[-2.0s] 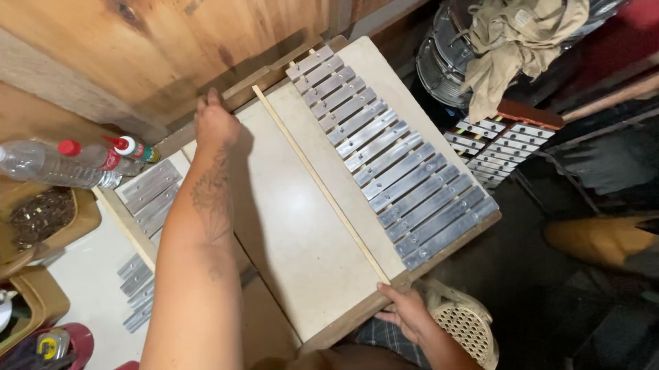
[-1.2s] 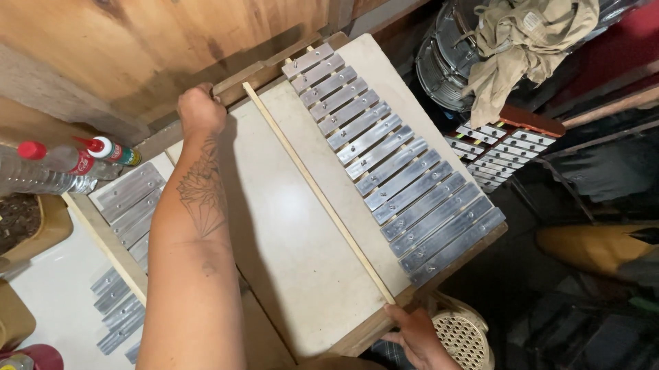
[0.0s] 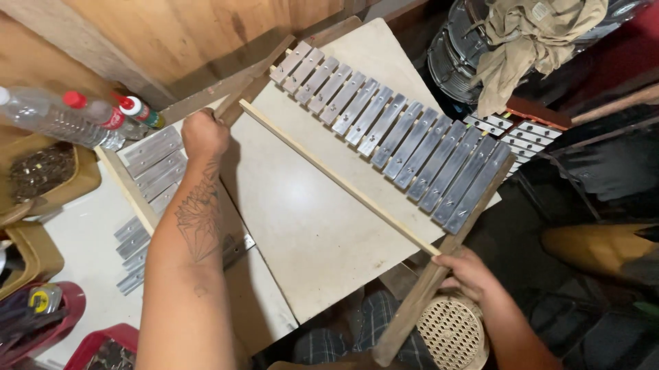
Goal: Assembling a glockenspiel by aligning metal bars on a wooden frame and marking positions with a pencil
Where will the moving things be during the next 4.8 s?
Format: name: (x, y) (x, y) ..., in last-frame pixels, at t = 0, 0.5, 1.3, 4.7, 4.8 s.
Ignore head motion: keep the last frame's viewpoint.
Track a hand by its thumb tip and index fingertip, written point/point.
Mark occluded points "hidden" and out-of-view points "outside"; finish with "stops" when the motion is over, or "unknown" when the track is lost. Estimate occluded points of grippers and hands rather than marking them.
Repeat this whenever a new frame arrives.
wooden glockenspiel frame with metal bars: (362, 154) (380, 160) (385, 160) (395, 169) (398, 163)
left hand: (219, 121)/(215, 117) (238, 187)/(227, 188) (238, 205)/(234, 202) (263, 252)/(250, 257) (280, 246)/(274, 251)
right hand: (433, 260)/(440, 250) (481, 244)/(486, 226) (484, 292)/(490, 291) (536, 241)/(540, 228) (538, 241)/(542, 234)

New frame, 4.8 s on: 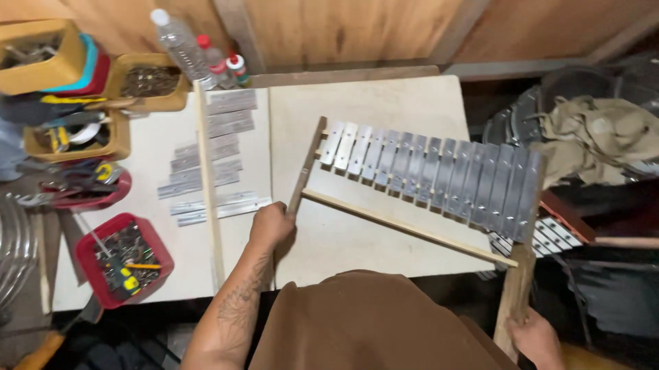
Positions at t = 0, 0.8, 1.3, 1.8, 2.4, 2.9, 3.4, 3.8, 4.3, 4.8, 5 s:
wooden glockenspiel frame with metal bars: (414, 193) (395, 183) (380, 181) (376, 181) (365, 184) (375, 180) (381, 176) (392, 186) (377, 185) (360, 166) (362, 164)
left hand: (289, 215)/(283, 218) (288, 250)/(274, 249) (274, 253)/(260, 251) (267, 284)/(258, 288) (264, 309)/(259, 316) (273, 257)/(264, 244) (279, 234)/(268, 229) (302, 269)/(292, 275) (330, 304)/(319, 311) (350, 288)/(339, 300) (354, 286)/(341, 300)
right hand: (509, 320)/(516, 317) (513, 277)/(522, 269) (499, 266)/(509, 258) (501, 267)/(534, 257) (495, 344)/(529, 346) (534, 304)/(560, 303) (498, 254)/(511, 247) (522, 234)/(522, 228) (509, 182)/(504, 169) (479, 128)/(474, 118) (475, 128)/(474, 103)

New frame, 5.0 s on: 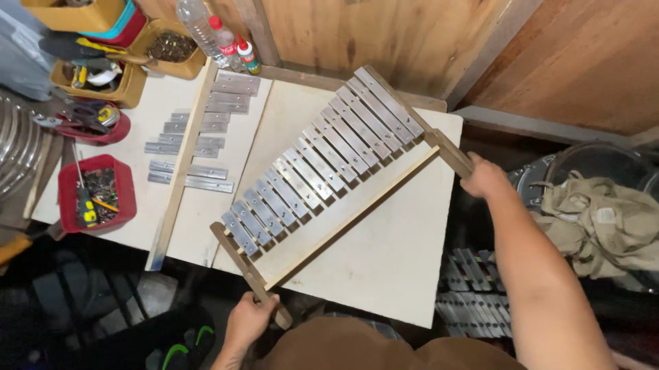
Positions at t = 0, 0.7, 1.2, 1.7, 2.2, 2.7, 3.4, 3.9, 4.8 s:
wooden glockenspiel frame with metal bars: (332, 180) (319, 194) (314, 194) (318, 195) (327, 210) (320, 210) (294, 198) (283, 196) (284, 186)
left hand: (274, 295)/(261, 304) (247, 293)/(252, 272) (211, 229)/(211, 220) (213, 242)/(221, 222) (227, 272)/(231, 254) (222, 282)/(225, 265) (218, 291)/(218, 274) (215, 291)/(214, 274) (219, 285)/(217, 269)
right hand: (463, 179)/(472, 152) (295, 336)/(311, 307) (279, 335)/(291, 313) (284, 333)/(291, 316) (316, 354)/(322, 335) (313, 363)/(317, 341) (319, 346)/(323, 321) (318, 336)/(322, 314) (317, 329)/(322, 305)

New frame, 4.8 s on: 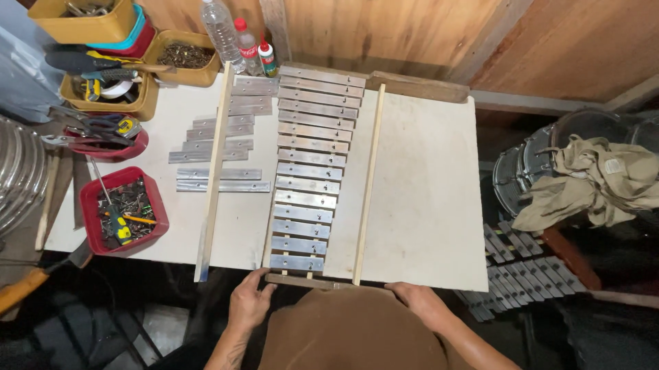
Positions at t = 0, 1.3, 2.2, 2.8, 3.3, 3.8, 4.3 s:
wooden glockenspiel frame with metal bars: (327, 177) (327, 170) (333, 166) (337, 165) stops
left hand: (273, 286)/(268, 271) (276, 275)/(273, 261) (287, 275)/(281, 260) (293, 276)/(288, 261) (294, 274)/(284, 258) (292, 276)/(283, 257) (292, 274)/(280, 254)
right hand: (389, 308)/(384, 286) (397, 289)/(388, 275) (407, 283)/(400, 270) (415, 278)/(409, 264) (415, 280)/(412, 259) (420, 290)/(419, 264) (417, 283)/(419, 264)

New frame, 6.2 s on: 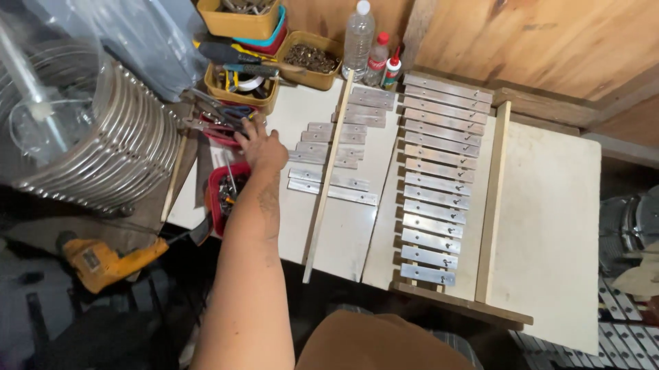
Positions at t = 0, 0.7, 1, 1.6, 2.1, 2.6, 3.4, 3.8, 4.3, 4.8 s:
chrome and yellow tape measure: (255, 121) (323, 125) (439, 133) (575, 177) (593, 166) (586, 134) (582, 130) stops
left hand: (279, 144)/(273, 133) (317, 128)/(305, 116) (424, 134)/(426, 119) (560, 179)/(553, 164) (581, 180)/(562, 168) (574, 148)/(564, 133) (586, 140)/(571, 133) (580, 139)/(566, 134) (570, 138)/(566, 133) (567, 136)/(565, 134)

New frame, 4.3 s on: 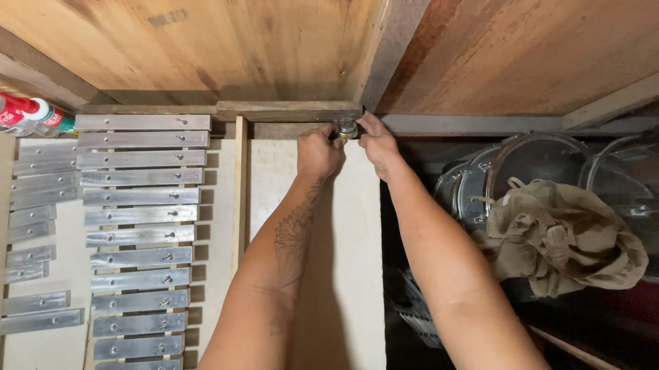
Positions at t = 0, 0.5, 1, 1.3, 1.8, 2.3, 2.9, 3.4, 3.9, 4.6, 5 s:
left hand: (345, 140)/(339, 134) (342, 138)/(340, 136) (346, 138)/(337, 133) (338, 134)/(333, 129) (354, 131)/(322, 127) (347, 135)/(325, 125) (351, 134)/(333, 131) (357, 134)/(336, 134) (342, 138)/(338, 104) (266, 210)/(267, 184) outside
right hand: (360, 143)/(364, 112) (359, 144)/(365, 113) (359, 146)/(364, 112) (358, 145)/(365, 111) (361, 147)/(365, 111) (361, 147)/(367, 110) (362, 148)/(365, 110) (361, 143)/(365, 108) (362, 140)/(369, 113) (403, 200)/(414, 176) outside

